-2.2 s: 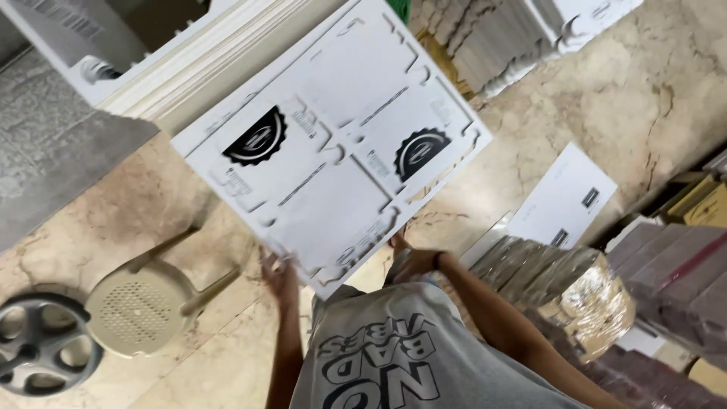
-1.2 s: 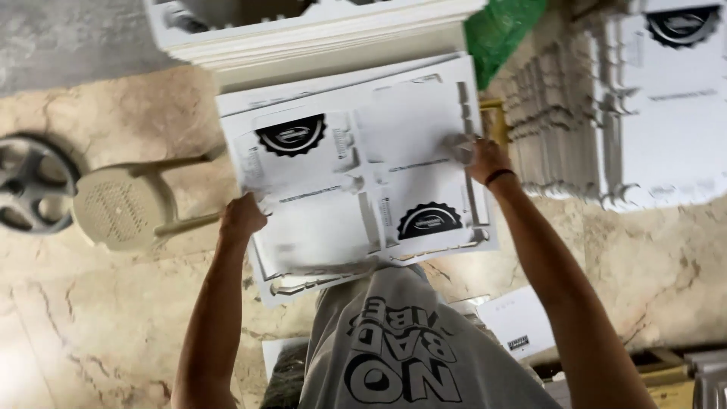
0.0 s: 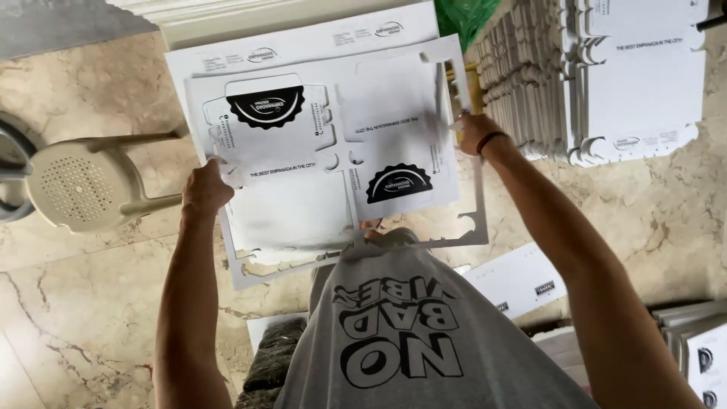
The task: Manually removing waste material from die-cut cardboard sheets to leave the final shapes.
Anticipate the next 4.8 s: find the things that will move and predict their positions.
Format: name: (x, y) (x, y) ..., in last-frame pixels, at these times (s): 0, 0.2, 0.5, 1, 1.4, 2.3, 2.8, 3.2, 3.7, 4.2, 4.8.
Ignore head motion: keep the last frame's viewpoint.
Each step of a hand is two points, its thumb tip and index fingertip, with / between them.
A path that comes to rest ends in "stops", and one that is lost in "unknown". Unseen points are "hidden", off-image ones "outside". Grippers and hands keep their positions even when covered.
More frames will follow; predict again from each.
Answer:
white cardboard waste frame: (343, 162) (345, 153) (344, 167) (358, 135) (351, 138) (315, 18) outside outside outside outside outside
bunch of printed die-cut box blanks: (281, 170) (281, 170) (281, 170) (281, 170) (281, 170) (281, 170) (281, 170) (281, 170) (281, 170) (286, 165) (294, 194)
left hand: (220, 193)/(224, 163) (203, 189)/(209, 154) (217, 191)/(218, 166) (116, 199)/(120, 127) (152, 206)/(155, 155) (66, 113)/(68, 37) outside outside outside (250, 200)/(224, 190) (264, 227)/(255, 216)
right hand: (467, 146)/(462, 116) (489, 120)/(483, 92) (475, 142)/(470, 118) (567, 100)/(548, 47) (517, 106)/(502, 75) outside outside outside outside (348, 193)/(353, 159) (350, 192)/(358, 175)

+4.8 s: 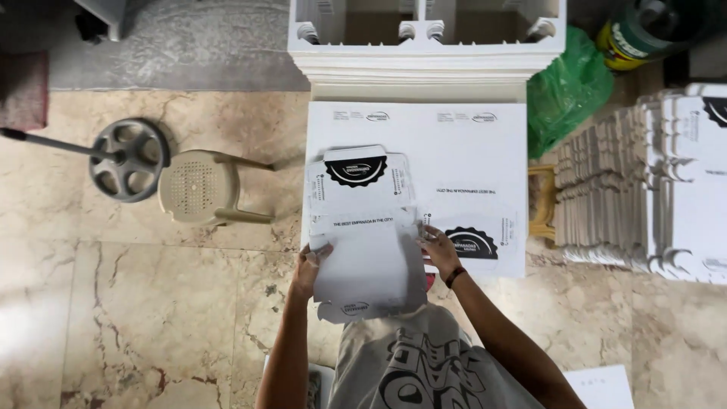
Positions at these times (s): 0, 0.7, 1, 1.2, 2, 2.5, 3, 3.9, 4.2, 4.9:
bunch of printed die-cut box blanks: (363, 231) (370, 193) (459, 189) (598, 204) (713, 185) (722, 179) stops
batch of printed die-cut cardboard sheets: (423, 191) (423, 191) (423, 191) (423, 191) (423, 191) (423, 191) (405, 180) (401, 185) (396, 181) (394, 171)
left hand: (336, 247)/(328, 237) (323, 216)/(321, 202) (411, 223)/(410, 210) (550, 229)/(549, 207) (689, 132)/(639, 119) (623, 143)/(606, 118) (315, 224)/(309, 212) (313, 227)/(301, 206) (316, 219)/(299, 202) (316, 208)/(293, 195)
right hand: (417, 239)/(426, 227) (432, 215)/(435, 201) (541, 218)/(550, 204) (686, 233)/(702, 218) outside outside (514, 242)/(517, 246) (511, 248)/(515, 245) (510, 240)/(516, 232) (508, 238)/(514, 232)

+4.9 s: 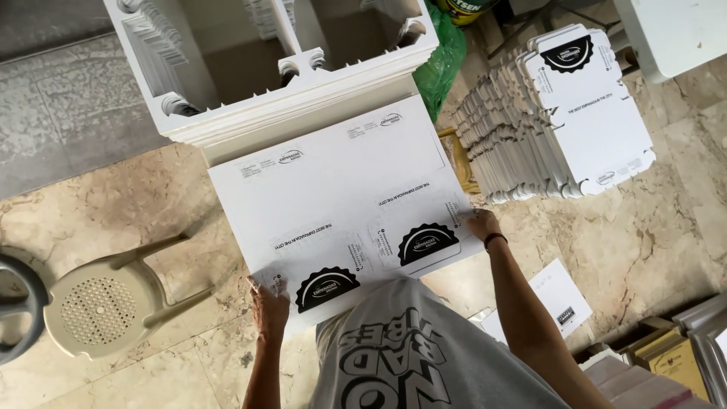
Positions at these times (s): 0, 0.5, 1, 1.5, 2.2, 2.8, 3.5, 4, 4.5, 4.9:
batch of printed die-cut cardboard sheets: (341, 204) (341, 205) (346, 205) (353, 212) (360, 221) (359, 213) (350, 216) (355, 214) (358, 215) (366, 219)
left hand: (284, 280)/(250, 277) (283, 282)/(251, 277) (275, 311)/(269, 290) (277, 316)/(265, 292) (304, 343)/(288, 338) (466, 234)/(451, 188) (437, 199)/(422, 157) (435, 193)/(423, 152) (411, 239)/(416, 199) (405, 247)/(408, 205)
right hand: (465, 221)/(466, 211) (468, 217)/(470, 209) (463, 225)/(459, 224) (467, 237)/(459, 240) (484, 243)/(474, 247) (485, 250)/(481, 258) (456, 184)/(452, 203) (473, 172)/(463, 199) (439, 287)/(432, 282) (418, 285)/(415, 275)

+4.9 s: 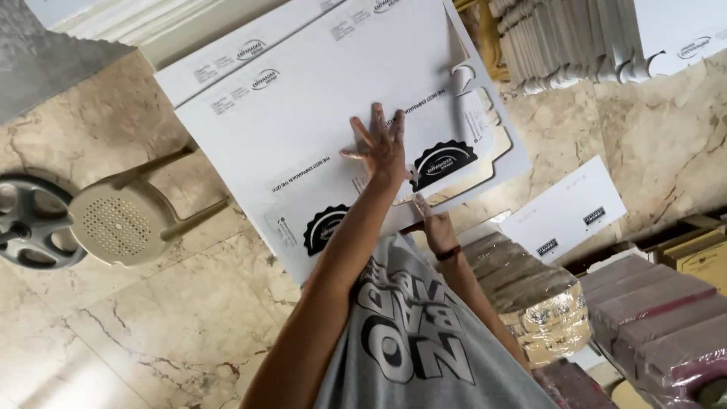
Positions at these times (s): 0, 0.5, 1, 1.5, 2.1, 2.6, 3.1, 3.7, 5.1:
batch of printed die-cut cardboard sheets: (352, 131) (343, 135) (354, 135) (348, 136) (353, 128) (355, 140) (346, 146) (348, 133) (319, 138)
left hand: (398, 163)/(400, 111) (362, 191)/(369, 143) (338, 215)/(353, 169) (356, 190)/(344, 141) (342, 204)/(333, 153) (319, 230)/(298, 178) (254, 237)/(247, 228) (273, 237)/(282, 244) (252, 220)/(271, 216)
right hand: (414, 205)/(413, 193) (374, 232)/(374, 229) (360, 230)/(369, 224) (396, 198)/(397, 195) (393, 205)/(393, 210) (325, 244)/(325, 247) (313, 252)/(323, 253) (281, 227)/(307, 234) (237, 201)/(269, 218)

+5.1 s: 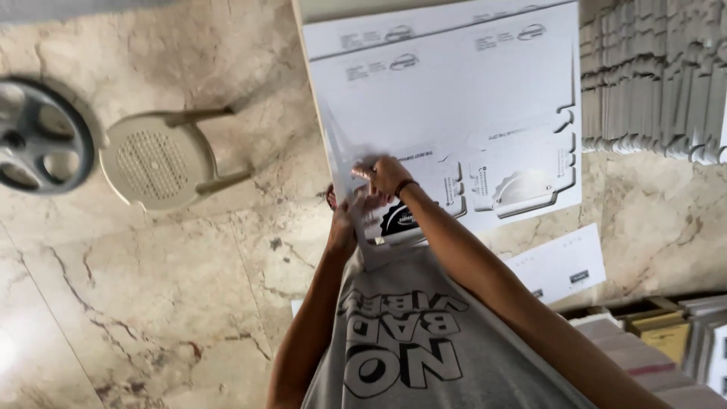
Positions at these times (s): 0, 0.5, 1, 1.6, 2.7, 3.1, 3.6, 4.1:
batch of printed die-cut cardboard sheets: (452, 131) (461, 134) (462, 129) (462, 118) (459, 136) (464, 123) (469, 118) (459, 128)
left hand: (361, 190)/(371, 192) (395, 222)/(397, 209) (440, 154)/(410, 118) (440, 144)/(407, 104) (455, 150)/(470, 160) (464, 135)/(484, 158) (517, 160)/(510, 159) (482, 213)/(466, 196)
right hand: (347, 169)/(368, 193) (467, 180)/(483, 201) (468, 157)/(463, 176) (491, 151)/(489, 171) (474, 142)/(492, 162) (482, 142)/(489, 155) (476, 139)/(484, 152) (497, 146)/(498, 160)

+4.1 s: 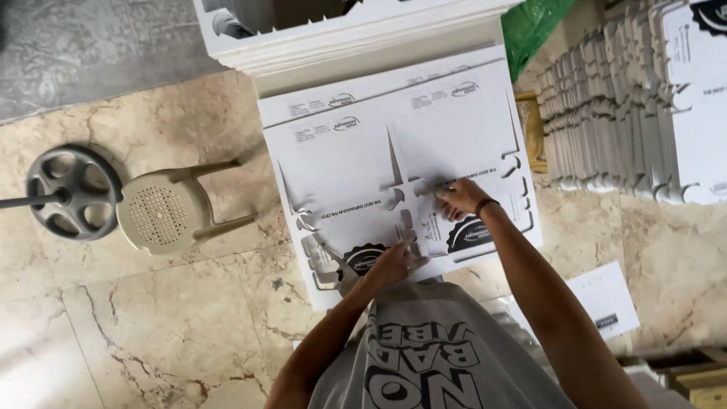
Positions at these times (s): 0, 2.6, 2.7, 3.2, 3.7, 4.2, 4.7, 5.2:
batch of printed die-cut cardboard sheets: (400, 180) (449, 208) (423, 201) (385, 196) (397, 183) (389, 164) (382, 164) (380, 166)
left hand: (426, 260)/(417, 243) (312, 275)/(313, 227) (342, 278)/(346, 269) (340, 290)/(332, 273) (303, 286)/(300, 276) (458, 215)/(430, 190) (509, 205)/(487, 165) (505, 218)/(500, 174)
right hand: (433, 195)/(440, 208) (656, 242)/(648, 216) (546, 170)/(517, 162) (513, 187)/(523, 185) (519, 242)/(512, 239) (515, 229)/(511, 222) (511, 229)/(512, 222) (511, 224)/(516, 222)

